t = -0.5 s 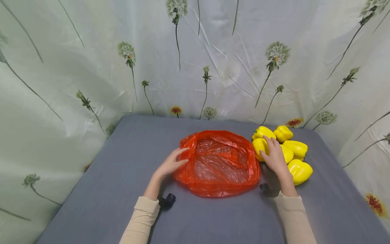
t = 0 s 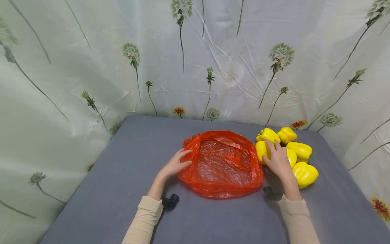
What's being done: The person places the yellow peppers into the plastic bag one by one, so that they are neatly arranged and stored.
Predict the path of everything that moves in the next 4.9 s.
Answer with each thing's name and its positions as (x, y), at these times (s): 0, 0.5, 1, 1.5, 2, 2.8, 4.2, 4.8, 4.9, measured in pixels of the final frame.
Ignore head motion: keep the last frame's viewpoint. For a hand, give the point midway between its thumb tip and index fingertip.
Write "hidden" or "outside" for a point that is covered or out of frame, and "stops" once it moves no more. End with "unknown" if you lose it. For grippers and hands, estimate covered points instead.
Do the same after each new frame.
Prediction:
yellow bell pepper: (263, 151) (263, 152) (263, 152) (264, 149) (264, 145) (261, 142) (230, 145) (219, 144) (216, 144)
right hand: (264, 148) (262, 154) (264, 154) (267, 150) (269, 147) (266, 145) (231, 147) (218, 145) (216, 145)

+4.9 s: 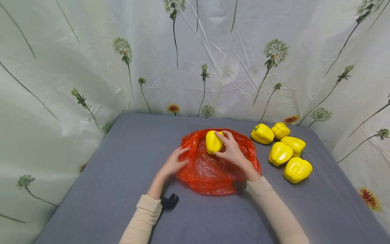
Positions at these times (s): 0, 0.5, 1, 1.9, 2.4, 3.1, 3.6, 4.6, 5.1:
yellow bell pepper: (214, 142) (208, 142) stops
right hand: (213, 143) (206, 142) (203, 143) (210, 148) (223, 152) (247, 154) (267, 155) (293, 163) (294, 169)

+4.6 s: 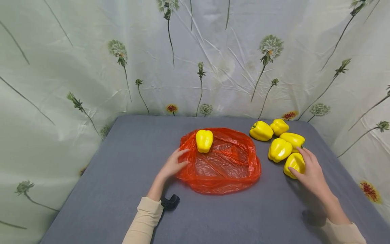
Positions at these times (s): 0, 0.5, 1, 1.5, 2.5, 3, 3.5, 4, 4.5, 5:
yellow bell pepper: (296, 165) (296, 165) (297, 165) (297, 164) (296, 162) (291, 158) (285, 155) (275, 151) (263, 149) (251, 147)
right hand: (293, 159) (294, 165) (295, 166) (296, 167) (295, 166) (291, 163) (285, 161) (275, 157) (263, 154) (251, 151)

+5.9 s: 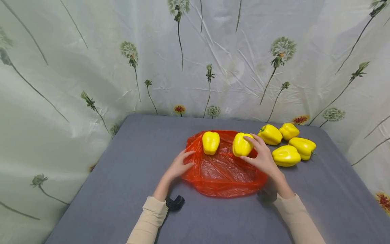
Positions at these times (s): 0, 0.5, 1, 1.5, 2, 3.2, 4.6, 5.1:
yellow bell pepper: (243, 145) (238, 146) (231, 146) stops
right hand: (242, 148) (236, 149) (229, 149) (228, 148) (227, 147) (248, 147) (281, 151) (286, 151)

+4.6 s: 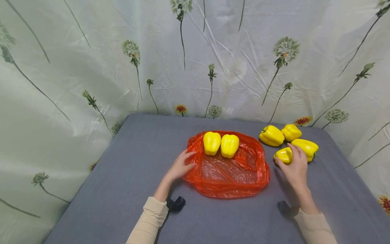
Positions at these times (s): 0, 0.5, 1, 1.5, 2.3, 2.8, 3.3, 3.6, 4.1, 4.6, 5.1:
yellow bell pepper: (286, 157) (288, 156) (289, 155) (289, 155) (288, 153) (284, 150) (278, 148) (275, 148) (266, 147) (258, 150) (251, 153)
right hand: (283, 153) (288, 153) (288, 155) (286, 157) (284, 156) (281, 154) (274, 153) (271, 153) (264, 153) (256, 156) (249, 159)

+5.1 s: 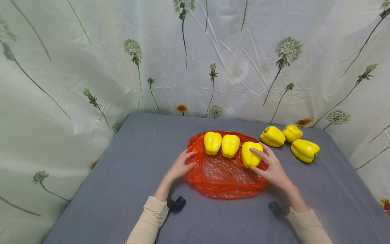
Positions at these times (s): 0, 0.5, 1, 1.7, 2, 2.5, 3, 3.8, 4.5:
right hand: (250, 160) (247, 157) (250, 155) (249, 153) (253, 154) (266, 150) (277, 138) (280, 131) (276, 133)

